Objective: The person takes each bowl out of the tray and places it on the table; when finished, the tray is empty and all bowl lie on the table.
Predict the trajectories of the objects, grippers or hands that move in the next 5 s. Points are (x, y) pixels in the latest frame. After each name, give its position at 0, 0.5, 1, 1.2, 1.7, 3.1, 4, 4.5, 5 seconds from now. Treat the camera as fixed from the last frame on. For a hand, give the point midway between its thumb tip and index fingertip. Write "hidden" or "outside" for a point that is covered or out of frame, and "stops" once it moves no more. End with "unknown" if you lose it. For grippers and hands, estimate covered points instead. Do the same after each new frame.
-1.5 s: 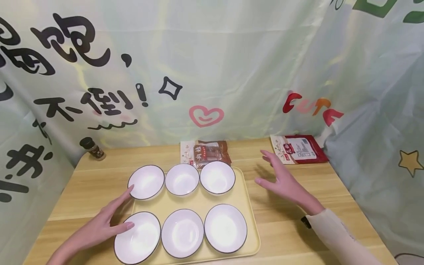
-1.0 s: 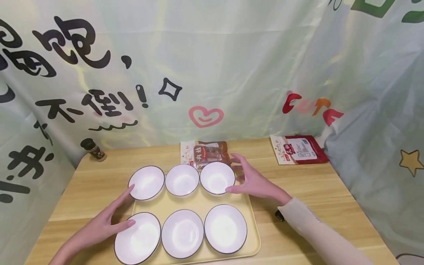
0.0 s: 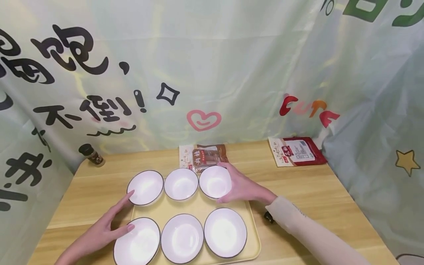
white bowl with dark rim: (215, 183) (218, 182) (220, 182) (222, 180) (231, 175) (260, 172) stops
right hand: (221, 182) (222, 183) (224, 181) (227, 180) (234, 176) (264, 171) (262, 171) (267, 167) (254, 180)

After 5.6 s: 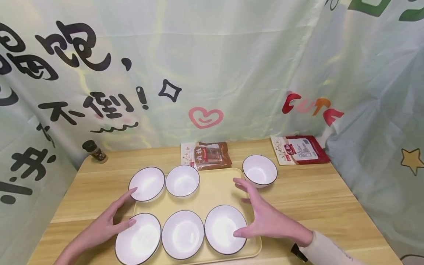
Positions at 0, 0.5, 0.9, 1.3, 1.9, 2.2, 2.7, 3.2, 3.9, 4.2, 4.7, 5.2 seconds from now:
white bowl with dark rim: (226, 230) (225, 230) (225, 230) (225, 230) (238, 209) (247, 197) (264, 176) (292, 163) (299, 165) (297, 167) (294, 168) (292, 169)
right hand: (237, 206) (228, 231) (228, 231) (228, 233) (242, 211) (250, 199) (268, 177) (296, 163) (304, 163) (302, 165) (298, 167) (297, 168)

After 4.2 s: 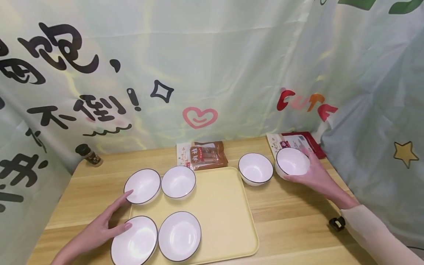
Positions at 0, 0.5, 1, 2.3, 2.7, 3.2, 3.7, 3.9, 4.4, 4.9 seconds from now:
right hand: (297, 162) (294, 164) (293, 165) (288, 149) (268, 149) (233, 153) (198, 168) (190, 174) (183, 181) (181, 184)

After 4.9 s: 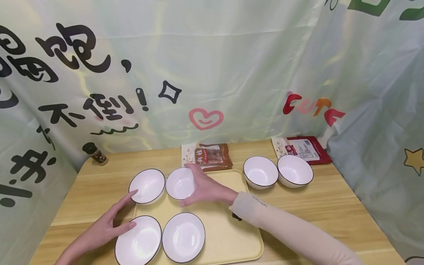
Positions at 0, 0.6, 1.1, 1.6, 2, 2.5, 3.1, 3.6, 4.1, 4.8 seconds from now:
white bowl with dark rim: (182, 184) (183, 184) (186, 181) (196, 173) (210, 165) (236, 155) (274, 148) (308, 149) (329, 155) (335, 167)
right hand: (185, 185) (187, 185) (191, 182) (201, 173) (214, 166) (241, 154) (279, 148) (314, 147) (336, 154) (346, 165)

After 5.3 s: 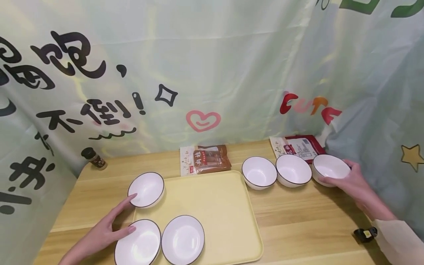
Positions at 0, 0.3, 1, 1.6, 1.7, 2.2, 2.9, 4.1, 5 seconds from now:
right hand: (339, 168) (338, 169) (338, 165) (336, 148) (326, 143) (268, 136) (194, 151) (149, 188) (174, 202)

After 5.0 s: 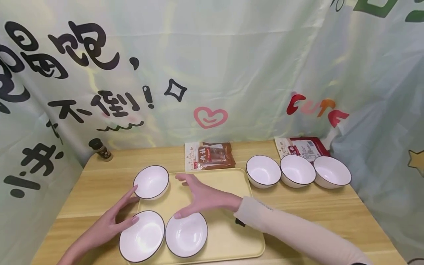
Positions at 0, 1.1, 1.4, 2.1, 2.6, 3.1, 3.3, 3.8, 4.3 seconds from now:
white bowl with dark rim: (186, 234) (185, 234) (186, 231) (207, 208) (236, 202) (264, 203) (273, 205) (277, 208) (276, 206)
right hand: (178, 195) (189, 236) (189, 233) (211, 210) (239, 203) (266, 204) (275, 205) (280, 207) (281, 206)

